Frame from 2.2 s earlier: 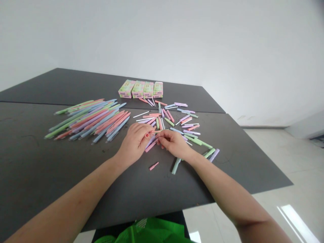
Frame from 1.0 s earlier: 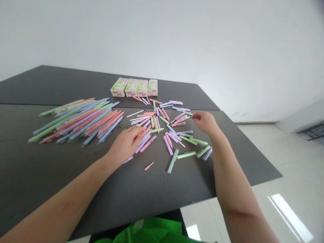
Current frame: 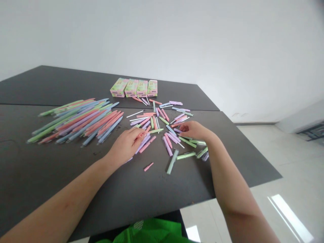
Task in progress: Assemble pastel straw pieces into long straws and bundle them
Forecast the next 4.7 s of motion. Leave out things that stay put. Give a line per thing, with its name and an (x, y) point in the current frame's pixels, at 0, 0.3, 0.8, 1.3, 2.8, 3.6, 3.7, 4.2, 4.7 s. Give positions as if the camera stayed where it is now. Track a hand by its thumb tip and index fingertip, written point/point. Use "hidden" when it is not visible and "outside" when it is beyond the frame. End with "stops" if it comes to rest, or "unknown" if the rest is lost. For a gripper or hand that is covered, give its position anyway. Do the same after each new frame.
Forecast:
right hand: (181, 135)/(179, 133) (181, 130)/(181, 131) (189, 124)/(187, 123) (199, 125)/(196, 124) (159, 132)/(160, 131) (159, 133)/(159, 131) stops

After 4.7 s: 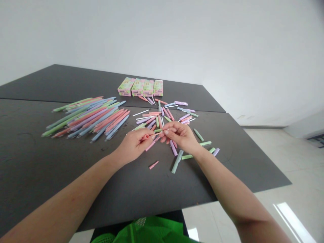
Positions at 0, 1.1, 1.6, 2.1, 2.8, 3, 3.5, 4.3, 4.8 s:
left hand: (154, 137)/(156, 139) (154, 137)/(155, 140) (154, 138)/(156, 139) (153, 136)/(156, 134) (153, 135)/(156, 135) (155, 137)/(158, 135) (156, 140)/(158, 139) (158, 142)/(158, 133) (150, 135)/(157, 126)
right hand: (165, 132)/(163, 131) (162, 136)/(160, 134) (161, 137)/(159, 133) (161, 138)/(158, 134) (163, 134)/(160, 132) (161, 136)/(159, 134) (159, 138)/(158, 137) (157, 140)/(158, 138) (162, 135)/(159, 128)

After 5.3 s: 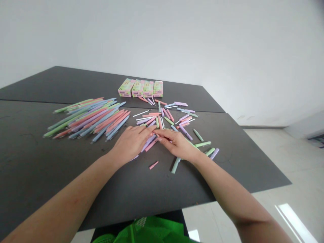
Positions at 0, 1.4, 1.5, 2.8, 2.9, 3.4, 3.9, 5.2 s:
thin white inner tube: hidden hidden hidden (185, 121) (185, 121) (183, 118) (174, 121) (164, 133)
left hand: (151, 135)/(156, 128) (151, 141)/(155, 137) (151, 142)/(155, 138) (153, 136)/(155, 134) (153, 135)/(155, 133) (151, 134)/(154, 130) (153, 136)/(156, 132) (153, 138)/(157, 130)
right hand: (160, 140)/(153, 135) (155, 143)/(159, 141) (155, 143)/(158, 140) (194, 123)/(190, 121) (192, 123)/(190, 122) (191, 123)/(189, 123) (173, 123)/(171, 124) (164, 132)/(162, 126)

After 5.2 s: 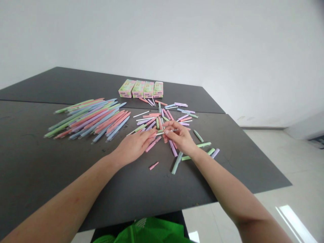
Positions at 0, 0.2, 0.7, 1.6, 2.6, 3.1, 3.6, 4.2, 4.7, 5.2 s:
pink tapered front barrel: hidden hidden hidden (150, 133) (132, 147) (131, 147) (130, 146) (132, 146) stops
thin white inner tube: (165, 133) (163, 132) (162, 130) (160, 129) (151, 117) (149, 118) (149, 117) (157, 124) (158, 127) (158, 128)
pink rear barrel tube: hidden hidden hidden hidden hidden hidden (150, 125) (183, 115) (181, 117) (179, 119)
left hand: (154, 138)/(158, 130) (153, 137)/(157, 130) (151, 138)/(158, 129) (152, 134)/(155, 134) (144, 127)/(146, 131) (143, 126)/(143, 133) (142, 125)/(143, 132) (145, 133)/(148, 135) (147, 135)/(151, 136) (147, 135)/(151, 137)
right hand: (165, 133)/(163, 126) (171, 127)/(169, 125) (170, 127)/(169, 127) (170, 128)/(165, 124) (173, 135)/(173, 136) (157, 132)/(150, 134) (153, 129)/(153, 130) (183, 117)/(183, 114) (181, 118)/(180, 116) (178, 120)/(178, 118)

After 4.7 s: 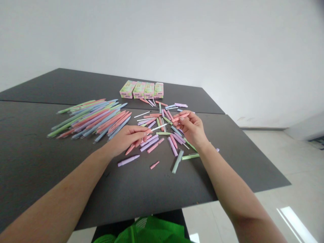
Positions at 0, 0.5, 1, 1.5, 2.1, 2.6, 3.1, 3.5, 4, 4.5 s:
pink tapered front barrel: (134, 145) (134, 146) (134, 147) (136, 145) (145, 141) (148, 138) (149, 138) stops
thin white inner tube: (159, 127) (159, 128) (160, 129) (158, 131) (156, 135) hidden hidden hidden (159, 131) (160, 129)
pink rear barrel tube: (181, 117) (179, 119) (176, 121) (171, 126) (168, 131) (165, 133) (165, 134) (166, 133) (174, 124) (187, 116)
left hand: (148, 135)/(152, 136) (148, 134)/(152, 137) (148, 136)/(152, 136) (151, 137)/(155, 136) (153, 139)/(157, 137) (154, 141)/(159, 137) (153, 140)/(158, 137) (152, 138)/(158, 135) (153, 136)/(158, 136) (151, 135)/(155, 134)
right hand: (181, 118)/(181, 116) (178, 120)/(178, 118) (175, 123)/(174, 121) (169, 129)/(169, 125) (164, 135)/(165, 131) (162, 136)/(162, 133) (161, 138)/(161, 134) (162, 137)/(162, 134) (168, 128)/(167, 127) (189, 113)/(186, 121)

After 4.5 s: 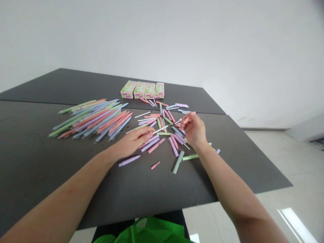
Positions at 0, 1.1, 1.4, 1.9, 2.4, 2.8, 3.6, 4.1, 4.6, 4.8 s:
pink tapered front barrel: (149, 136) (147, 146) (147, 147) (147, 146) (148, 135) (150, 133) (156, 135) (162, 130) (165, 127) (165, 127)
thin white inner tube: (160, 129) (163, 131) (162, 132) (172, 125) (170, 143) (173, 149) (175, 152) (177, 147) (179, 143) (178, 143)
pink rear barrel tube: (188, 116) (177, 125) (176, 124) (187, 119) (167, 132) (166, 137) (172, 134) (179, 127) (183, 123) (183, 123)
left hand: (152, 135)/(156, 135) (155, 140)/(159, 140) (156, 140)/(155, 146) (154, 137)/(158, 135) (147, 125)/(145, 123) (147, 126)/(146, 126) (153, 133)/(156, 133) stops
right hand: (190, 113)/(187, 121) (169, 126)/(167, 128) (167, 126)/(167, 129) (182, 115)/(182, 121) (160, 133)/(163, 140) (157, 143)/(156, 146) (160, 136)/(157, 131) (167, 127)/(166, 126) (174, 120)/(175, 128) (174, 119)/(174, 128)

